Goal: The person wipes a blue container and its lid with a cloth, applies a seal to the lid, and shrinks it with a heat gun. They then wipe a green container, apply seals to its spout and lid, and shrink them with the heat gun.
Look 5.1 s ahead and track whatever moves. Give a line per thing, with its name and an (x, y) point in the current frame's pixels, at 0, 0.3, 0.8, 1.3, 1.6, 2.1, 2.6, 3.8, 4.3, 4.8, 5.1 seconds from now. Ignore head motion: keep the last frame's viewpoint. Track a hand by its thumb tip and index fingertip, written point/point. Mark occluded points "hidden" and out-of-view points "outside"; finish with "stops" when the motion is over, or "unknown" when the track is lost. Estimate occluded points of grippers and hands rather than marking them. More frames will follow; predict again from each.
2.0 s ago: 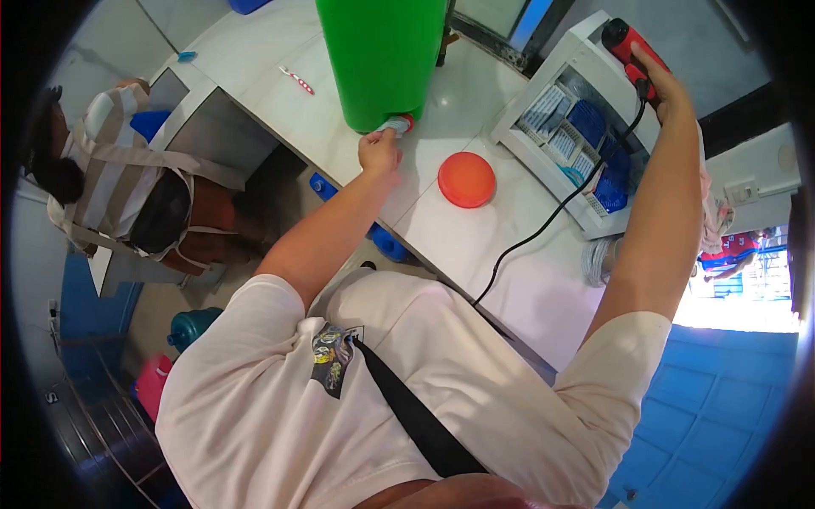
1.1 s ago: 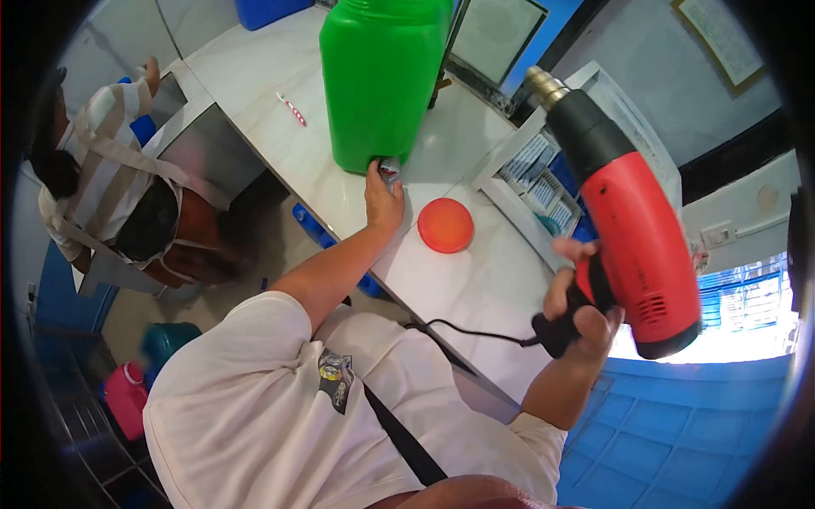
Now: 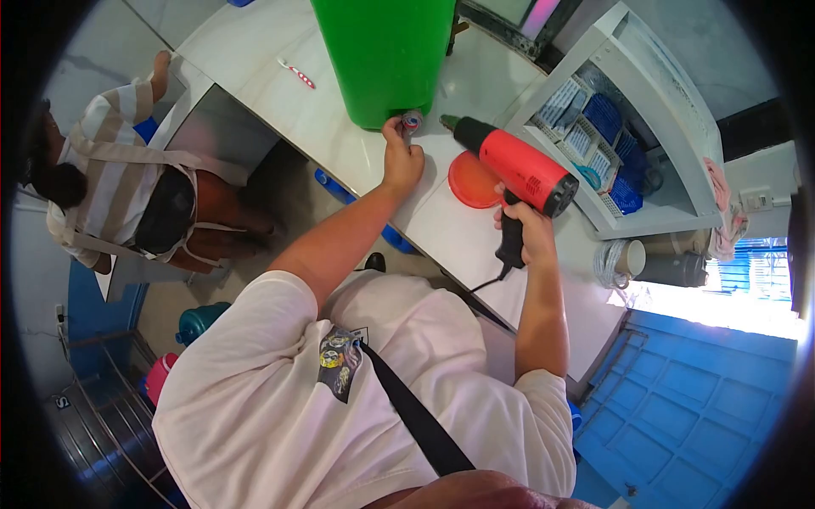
green plastic water container: (385, 53) (385, 53) (385, 53) (389, 11) (391, 17) (393, 18) (395, 15) (398, 35) (409, 23) stops
red and black heat gun: (516, 168) (508, 183) (606, 184) (678, 68) (706, 112) stops
left hand: (410, 144)/(397, 116) (410, 146)/(401, 122) (384, 124)/(371, 117) outside outside outside outside (415, 19)/outside outside outside outside
right hand: (508, 207)/(502, 187) (502, 225)/(494, 202) (581, 236)/(572, 182) (681, 105)/(690, 99) outside (467, 54)/(467, 34) (459, 67)/(482, 47) (557, 136)/(558, 128) (628, 168)/(628, 163) (628, 183)/(626, 185) (631, 178)/(630, 179)

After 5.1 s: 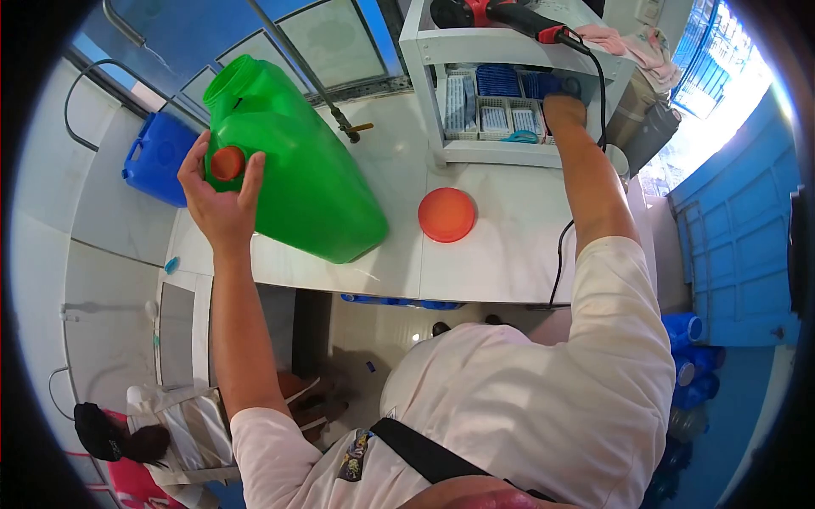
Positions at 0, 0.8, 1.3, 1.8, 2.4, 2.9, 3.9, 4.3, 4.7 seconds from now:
green plastic water container: (290, 163) (281, 187) stops
red and black heat gun: (486, 13) (486, 13) (486, 13) (458, 8) outside (611, 77) (445, 162) (460, 159) (464, 129)
small blue shrink seal: hidden (431, 168) (419, 183) (200, 204) (217, 183) (225, 189) (228, 179) (235, 174) (235, 174)
left hand: (258, 153)/(204, 141) (432, 178)/(421, 164) (410, 186)/(400, 183) (203, 214)/(197, 205) (228, 188)/(203, 170) (239, 197)/(209, 177) (216, 204)/(224, 136) (209, 210)/(196, 144) (236, 196)/(218, 117)
right hand: (554, 107)/(555, 107) (446, 179)/(452, 169) (436, 188)/(435, 191) (459, 27)/(475, 6) outside (644, 168)/(591, 86) (484, 216)/(434, 187) (501, 212)/(443, 182) (503, 178)/(444, 153)

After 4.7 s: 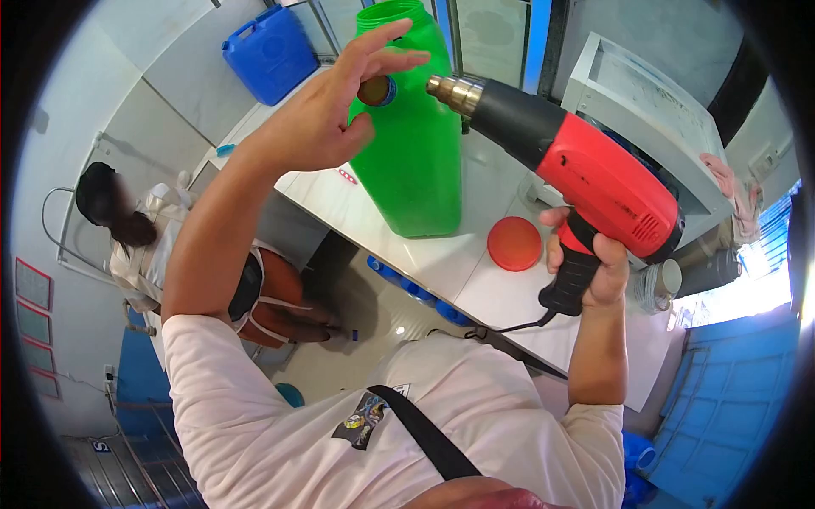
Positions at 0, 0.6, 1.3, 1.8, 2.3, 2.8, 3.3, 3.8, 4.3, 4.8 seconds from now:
green plastic water container: (410, 140) (410, 140) (418, 130) (419, 121) (410, 110) (399, 92) (402, 102) stops
red and black heat gun: (592, 178) (721, 123) (663, 100) stops
small blue shrink seal: (383, 90) (384, 82) outside outside outside outside hidden hidden hidden hidden
left hand: (370, 109)/(406, 32) (382, 95)/(378, 53) (369, 59)/(372, 34) (383, 32)/(400, 18) (426, 190)/(369, 136) (406, 158)/(374, 116) (413, 205)/(391, 175) (539, 330)/(554, 296) (538, 363)/(552, 336) (422, 179)/(441, 198)
right hand: (605, 236)/(563, 187) (726, 159)/(698, 136) (677, 190)/(684, 163) (503, 204)/(515, 176) (476, 144)/(470, 142) (495, 95)/(484, 98) (514, 382)/(502, 388) (436, 483)/(436, 483) (513, 475)/(510, 477) (499, 454)/(503, 455)

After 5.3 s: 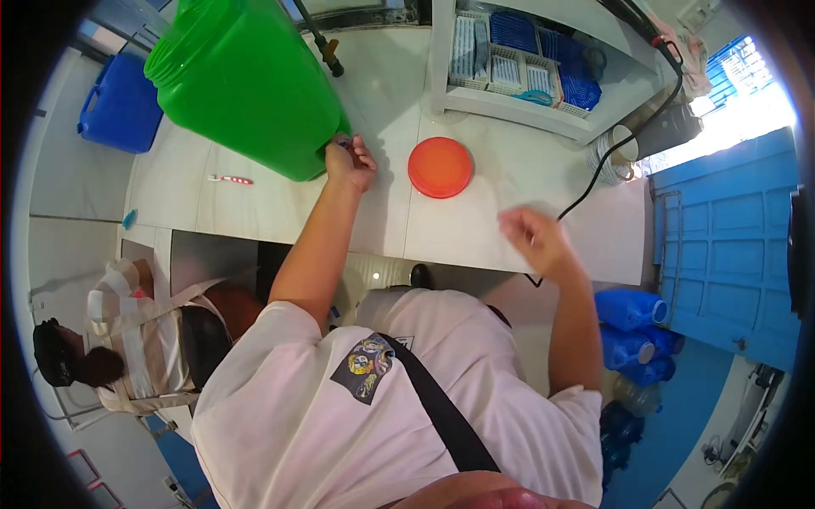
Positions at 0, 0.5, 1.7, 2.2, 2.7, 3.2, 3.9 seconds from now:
large round orange-red lid: (441, 167) (445, 164) (430, 196) (426, 157) (441, 166) (435, 140) (428, 126)
large white printed shrink band: hidden hidden (462, 179) (431, 155) (424, 144) (433, 185) (439, 176)
left hand: (336, 135)/(354, 136) (454, 186)/(418, 134) (456, 147)/(452, 150) (420, 138)/(418, 127) (411, 168)/(423, 133) (379, 166)/(411, 124) (371, 155)/(400, 109)
right hand: (508, 229)/(506, 222) (462, 67)/(464, 60) (476, 156)/(482, 160) (437, 193)/(455, 185) (477, 128)/(467, 132) (482, 101)/(450, 106) (487, 177)/(500, 95)

